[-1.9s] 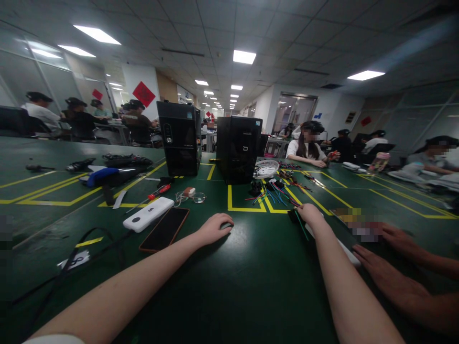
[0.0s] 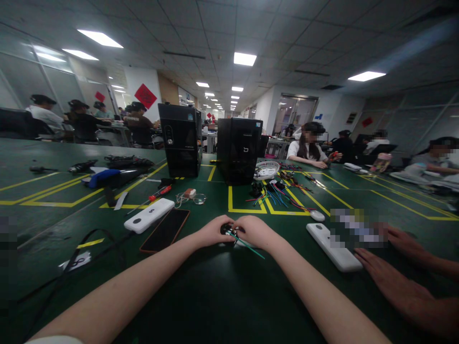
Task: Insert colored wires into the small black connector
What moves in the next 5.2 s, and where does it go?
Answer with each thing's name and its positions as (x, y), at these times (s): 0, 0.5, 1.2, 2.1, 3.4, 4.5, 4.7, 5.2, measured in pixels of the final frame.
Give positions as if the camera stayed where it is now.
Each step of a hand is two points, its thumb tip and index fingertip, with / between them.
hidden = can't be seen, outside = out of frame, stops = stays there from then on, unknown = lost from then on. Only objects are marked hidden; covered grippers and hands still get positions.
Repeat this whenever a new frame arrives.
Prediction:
bunch of colored wires: (247, 246) (240, 241) hidden (258, 230) (235, 238) (247, 228) (236, 231) (247, 230)
left hand: (235, 240)/(236, 227) (235, 239)/(234, 230) (231, 236)/(231, 229) (229, 232)/(230, 223) (229, 228)/(230, 219) (226, 229)/(230, 219) (230, 230)/(230, 221) (230, 232)/(230, 218)
right hand: (237, 232)/(232, 232) (235, 231)/(232, 231) (228, 231)/(226, 231) (228, 228)/(226, 227) (236, 223)/(231, 221) (227, 235)/(225, 235) (233, 223)/(229, 217) (233, 219)/(231, 221)

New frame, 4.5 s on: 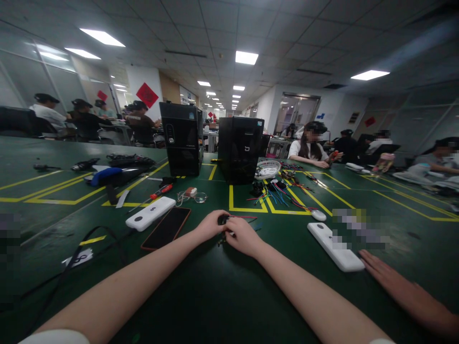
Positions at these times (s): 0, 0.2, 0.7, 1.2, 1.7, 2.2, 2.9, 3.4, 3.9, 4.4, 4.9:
bunch of colored wires: (248, 226) (237, 229) (248, 228) (253, 227) (254, 227) (255, 227) (233, 236) (226, 236) (229, 238) (232, 245) (236, 225)
right hand: (228, 232)/(225, 232) (234, 220)/(230, 214) (234, 217)/(231, 219) (235, 216)/(232, 218) (236, 216)/(233, 217) (234, 217)/(232, 218) (230, 220)/(226, 219) (228, 234)/(222, 233) (236, 237)/(230, 233) (238, 242)/(235, 241) (234, 226)/(234, 223)

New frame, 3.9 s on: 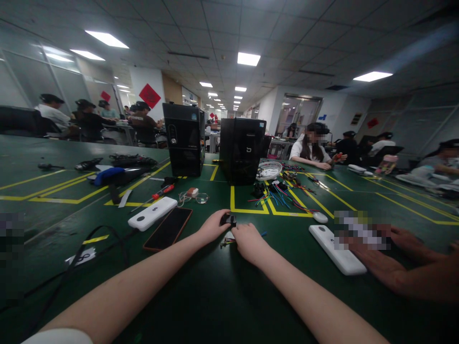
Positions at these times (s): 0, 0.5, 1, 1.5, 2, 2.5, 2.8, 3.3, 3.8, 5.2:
small black connector: (229, 220) (230, 220) (229, 220) (230, 222) (257, 221) (288, 217) (290, 218) (290, 217) stops
bunch of colored wires: (232, 240) (235, 247) (240, 227) (242, 228) hidden hidden hidden hidden hidden hidden
left hand: (229, 224)/(232, 212) (230, 225)/(233, 212) (231, 226)/(232, 211) (232, 229)/(237, 212) (232, 228)/(237, 213) (231, 228)/(237, 215) (232, 228)/(237, 218) (232, 228)/(236, 221) stops
right hand: (239, 240)/(233, 235) (242, 244)/(238, 243) (237, 228)/(237, 225) (238, 230)/(240, 223) (259, 224)/(266, 218) (286, 214)/(294, 215) (294, 205)/(297, 210) (295, 206)/(297, 209) (294, 207)/(294, 206) (294, 210)/(292, 210)

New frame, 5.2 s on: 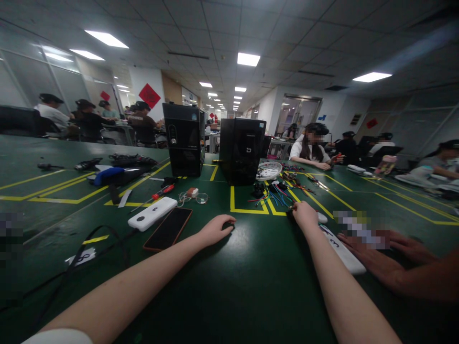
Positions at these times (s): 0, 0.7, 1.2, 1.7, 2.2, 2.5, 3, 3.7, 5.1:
small black connector: (291, 214) (294, 215) (296, 218) (294, 217) (297, 218) (258, 222) (232, 227) stops
bunch of colored wires: hidden hidden (312, 229) (313, 231) (314, 232) (290, 233) (244, 235) stops
left hand: (233, 228)/(237, 222) (234, 228)/(238, 223) (234, 229)/(238, 223) (233, 229)/(237, 223) (236, 229)/(240, 223) (240, 233)/(241, 216) (238, 237)/(238, 222) stops
right hand: (295, 210)/(293, 210) (296, 210)/(295, 213) (306, 209)/(303, 208) (301, 212)/(299, 210) (303, 213)/(299, 214) (265, 217)/(261, 218) (239, 221)/(236, 217) (241, 220)/(237, 220) (241, 226)/(240, 228)

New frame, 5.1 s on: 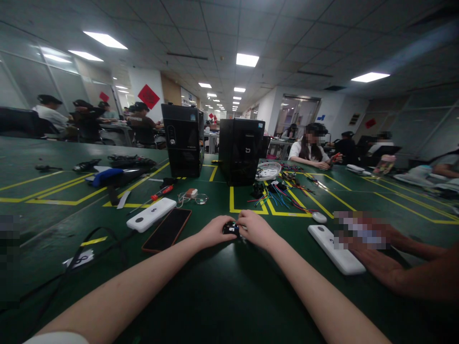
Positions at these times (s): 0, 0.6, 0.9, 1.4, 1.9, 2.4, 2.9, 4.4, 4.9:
bunch of colored wires: (242, 238) (257, 234) (264, 232) (244, 242) (242, 234) hidden hidden (264, 224) (262, 225)
left hand: (235, 237)/(236, 224) (237, 237)/(238, 225) (232, 236)/(236, 227) (235, 236)/(238, 223) (229, 216)/(234, 215) (228, 218)/(234, 215) (234, 229)/(234, 217) (234, 230)/(235, 221) (231, 224)/(232, 215)
right hand: (238, 227)/(238, 228) (236, 228)/(236, 226) (229, 235)/(228, 233) (234, 232)/(234, 230) (234, 234)/(233, 229) (234, 231)/(230, 228) (241, 223)/(236, 221) (241, 221)/(237, 221) (235, 231)/(235, 229)

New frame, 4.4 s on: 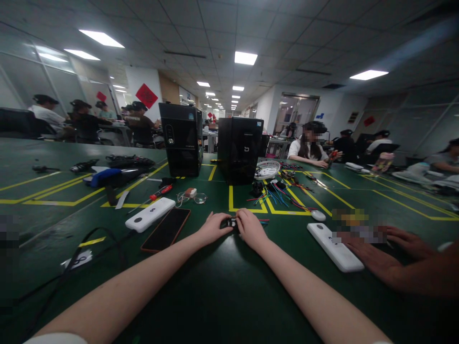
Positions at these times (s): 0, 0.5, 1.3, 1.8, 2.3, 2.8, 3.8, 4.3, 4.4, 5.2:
bunch of colored wires: (261, 222) (259, 223) (240, 233) (238, 233) (238, 233) (237, 232) (262, 229) (263, 229) (263, 229) (250, 227)
right hand: (238, 219)/(235, 219) (233, 229)/(232, 227) (241, 219)/(238, 220) (240, 219)/(238, 220) (240, 218)/(238, 219) (238, 220)/(235, 220) (236, 222)/(234, 223) (237, 222)/(235, 223) (237, 222)/(235, 223) (232, 225)/(229, 227)

